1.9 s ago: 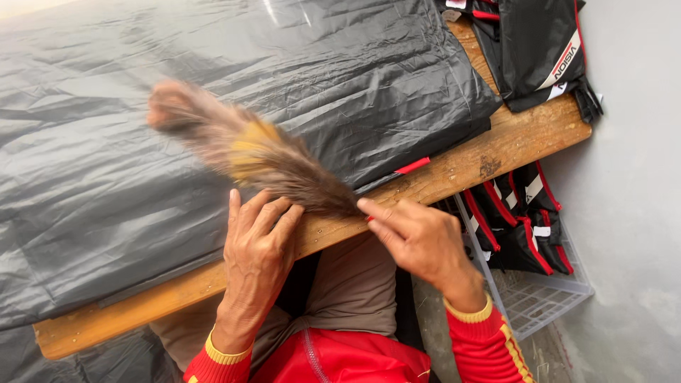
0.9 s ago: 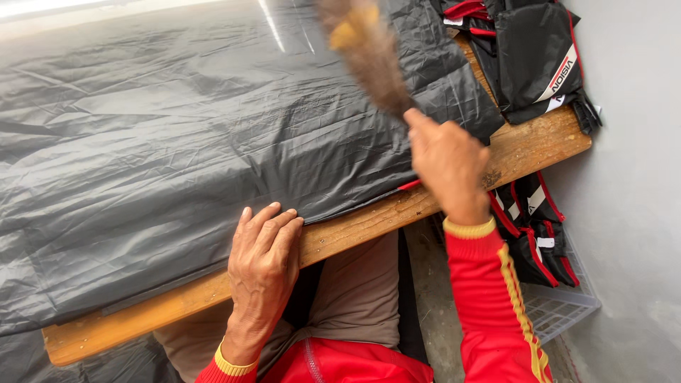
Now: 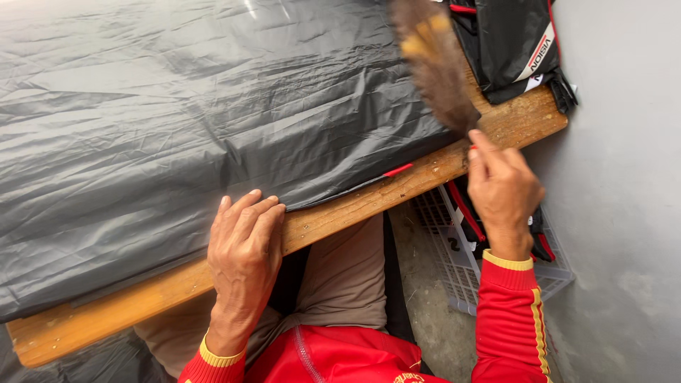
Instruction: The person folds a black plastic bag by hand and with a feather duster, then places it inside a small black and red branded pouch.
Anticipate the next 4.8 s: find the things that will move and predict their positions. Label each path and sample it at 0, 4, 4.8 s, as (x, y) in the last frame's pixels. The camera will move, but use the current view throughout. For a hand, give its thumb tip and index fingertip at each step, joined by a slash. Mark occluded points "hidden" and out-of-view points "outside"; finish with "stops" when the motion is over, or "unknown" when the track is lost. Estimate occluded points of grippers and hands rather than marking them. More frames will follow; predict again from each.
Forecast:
black plastic bag: (218, 133) (172, 186) (170, 190)
feather duster with red dotted handle: (434, 59) (491, 13) (491, 13)
left hand: (272, 218)/(282, 213) outside (76, 162)/(43, 135)
right hand: (478, 156)/(480, 136) (427, 111)/(456, 72) (336, 111)/(351, 81)

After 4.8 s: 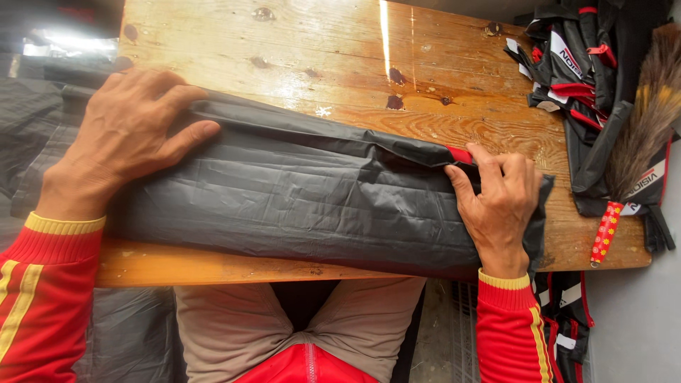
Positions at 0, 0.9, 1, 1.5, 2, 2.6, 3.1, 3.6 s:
black plastic bag: (282, 186) (279, 189) (279, 190) (272, 188) (272, 188) (283, 188) (302, 165) (313, 175)
left hand: (215, 132)/(202, 101) (236, 148)/(192, 136) (232, 152)/(191, 130) (248, 167)/(266, 128) (312, 227)/(320, 165) (1, 169)/(23, 156) (120, 213)/(99, 210) (192, 207)/(168, 167)
right hand: (449, 171)/(473, 149) (442, 192)/(463, 181) (443, 192)/(467, 167) (434, 193)/(456, 149) (367, 218)/(375, 171) (385, 206)/(390, 161) (407, 183)/(411, 141) (417, 193)/(428, 149)

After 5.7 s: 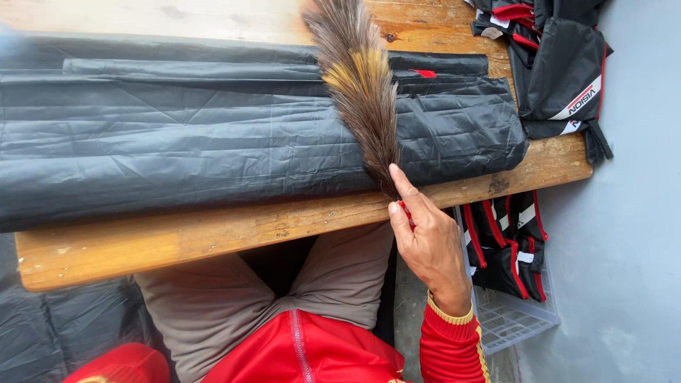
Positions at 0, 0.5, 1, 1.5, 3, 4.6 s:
black plastic bag: (239, 130) (239, 130) (239, 130) (239, 130) (255, 127) (301, 123)
feather duster with red dotted handle: (362, 96) (306, 123) (514, 99) (323, 133) (76, 223) (631, 58)
right hand: (396, 210)/(392, 173) (367, 223)/(355, 188) (514, 187)/(514, 156) (357, 237)/(360, 194) (195, 339)/(160, 297) (589, 122)/(617, 104)

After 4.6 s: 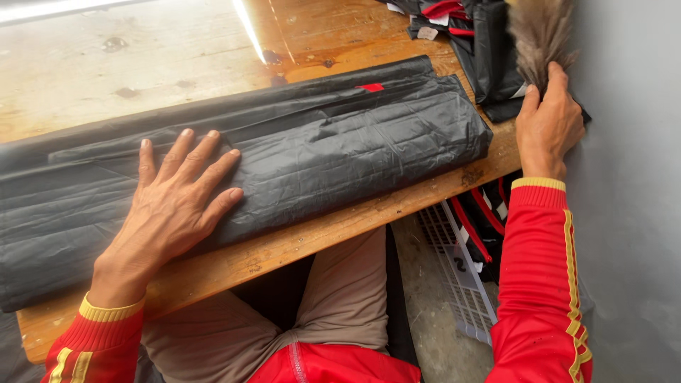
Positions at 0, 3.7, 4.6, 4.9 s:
black plastic bag: (234, 165) (208, 232) (215, 239) (219, 237)
feather duster with red dotted handle: (541, 27) (466, 49) stops
left hand: (235, 198)/(234, 156) (36, 251)/(37, 216) (178, 217)/(162, 220) (176, 214)/(161, 216)
right hand: (534, 93)/(555, 70) (434, 184)/(447, 180) (316, 210)/(335, 184) (314, 210)/(343, 188)

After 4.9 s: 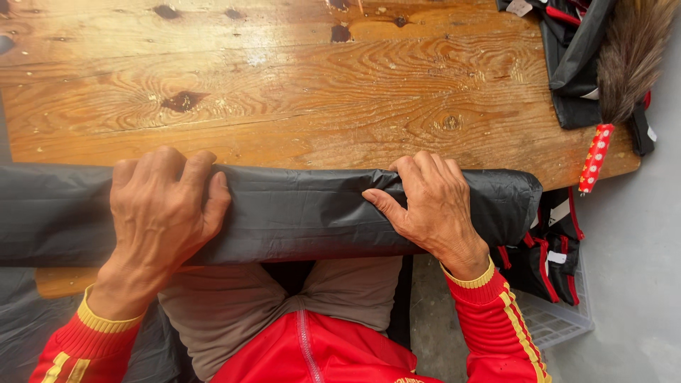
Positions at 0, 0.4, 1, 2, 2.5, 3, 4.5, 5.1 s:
black plastic bag: (266, 213) (245, 54) (261, 75) (258, 62) (252, 64) stops
left hand: (219, 176)/(202, 175) (212, 9)/(182, 19) (5, 28)/(24, 47) unknown
right hand: (367, 198)/(400, 179) (385, 53)/(417, 32) (370, 51)/(391, 5) (379, 51)/(393, 10) (386, 32)/outside (201, 77)/outside (484, 46)/(502, 19) (464, 21)/outside

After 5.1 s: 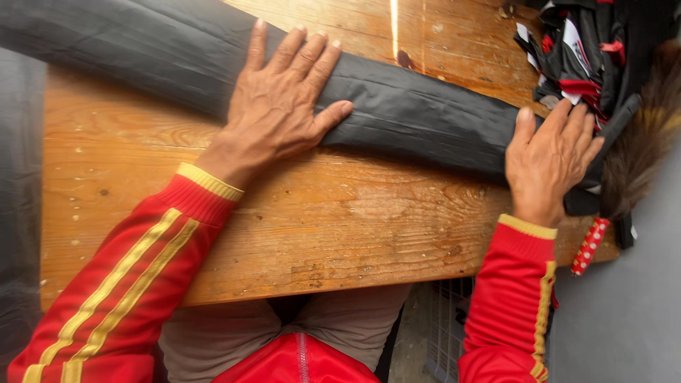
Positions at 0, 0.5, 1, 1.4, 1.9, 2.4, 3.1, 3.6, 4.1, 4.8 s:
black plastic bag: (293, 87) (293, 87) (293, 87) (300, 105) (255, 158) (258, 140) (290, 153) (309, 164) (302, 158) (266, 121)
feather duster with red dotted handle: (644, 149) (644, 149) (644, 149) (644, 149) (644, 149) (644, 149) (644, 149) (644, 149) (644, 149) (663, 147)
left hand: (352, 112)/(338, 48) (340, 108)/(342, 55) (357, 111)/(349, 56) (350, 134)/(345, 73) (302, 195)/(287, 147) (290, 164)/(266, 160) (361, 283)/(379, 200) (401, 297)/(420, 235) (390, 265)/(419, 222) (368, 207)/(394, 167)
right hand: (523, 114)/(558, 101) (306, 99)/(357, 48) (499, 122)/(519, 103) (517, 163)/(532, 147) (480, 240)/(484, 207) (489, 260)/(500, 243) (523, 311)/(530, 291) (566, 308)/(532, 279) (537, 256)/(544, 248) (626, 251)/(660, 231)

